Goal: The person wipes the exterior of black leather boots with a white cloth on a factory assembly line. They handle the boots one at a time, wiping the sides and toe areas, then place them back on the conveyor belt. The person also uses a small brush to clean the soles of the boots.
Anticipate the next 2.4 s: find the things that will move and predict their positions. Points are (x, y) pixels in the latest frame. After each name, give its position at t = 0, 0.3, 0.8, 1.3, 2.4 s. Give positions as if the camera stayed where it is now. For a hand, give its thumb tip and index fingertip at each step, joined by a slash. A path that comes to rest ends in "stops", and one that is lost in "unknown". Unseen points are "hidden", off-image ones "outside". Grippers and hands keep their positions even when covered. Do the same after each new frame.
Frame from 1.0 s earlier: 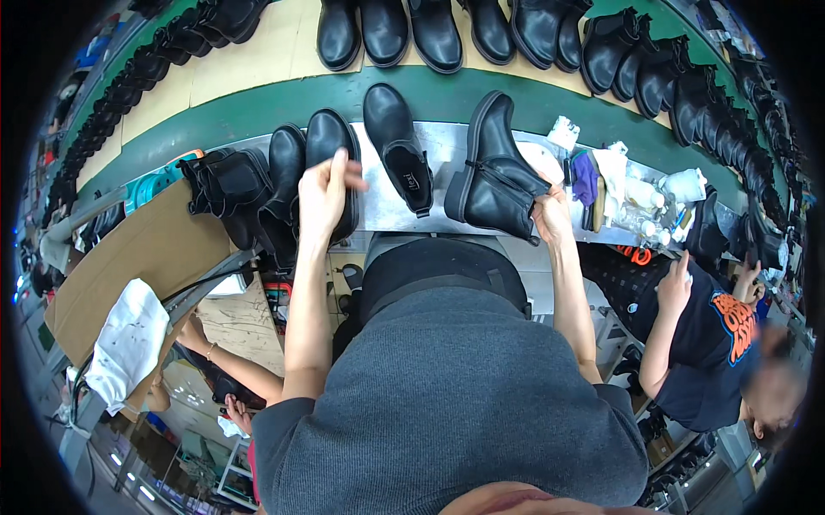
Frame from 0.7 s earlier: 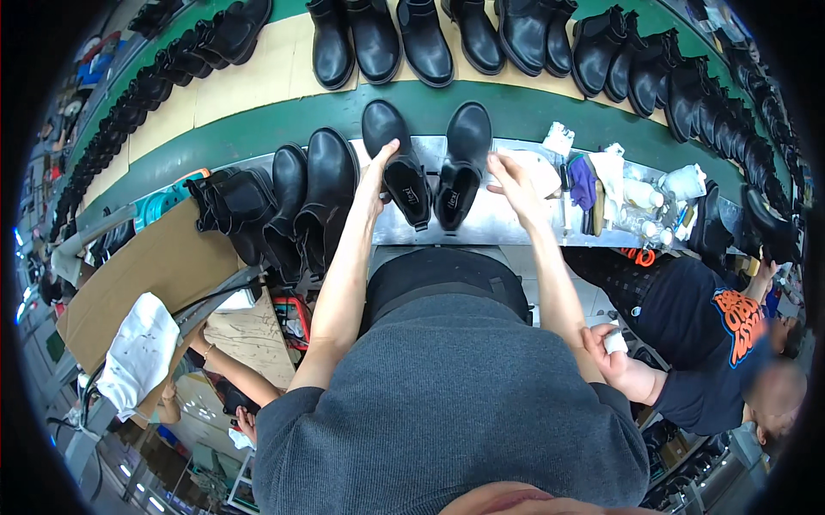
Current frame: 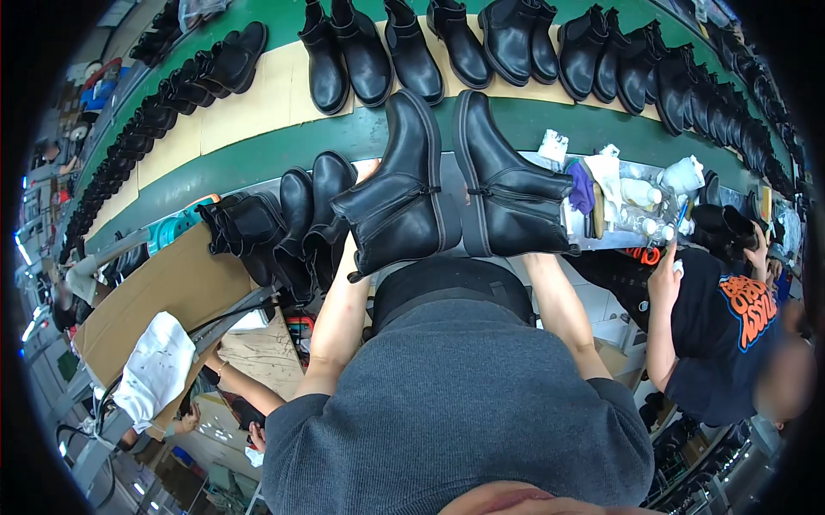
black leather ankle boot: (400, 191) (399, 196) (437, 176) (421, 114) (412, 105)
black leather ankle boot: (503, 184) (499, 186) (495, 164) (481, 112) (466, 99)
left hand: (373, 166)/(409, 167) (368, 167)/(410, 169) (384, 160)/(398, 154) (376, 132)/(398, 136) (359, 140)/(399, 148)
right hand: (525, 165)/(496, 170) (517, 172)/(488, 172) (509, 156)/(524, 135) (509, 118)/(483, 124) (493, 112)/(477, 121)

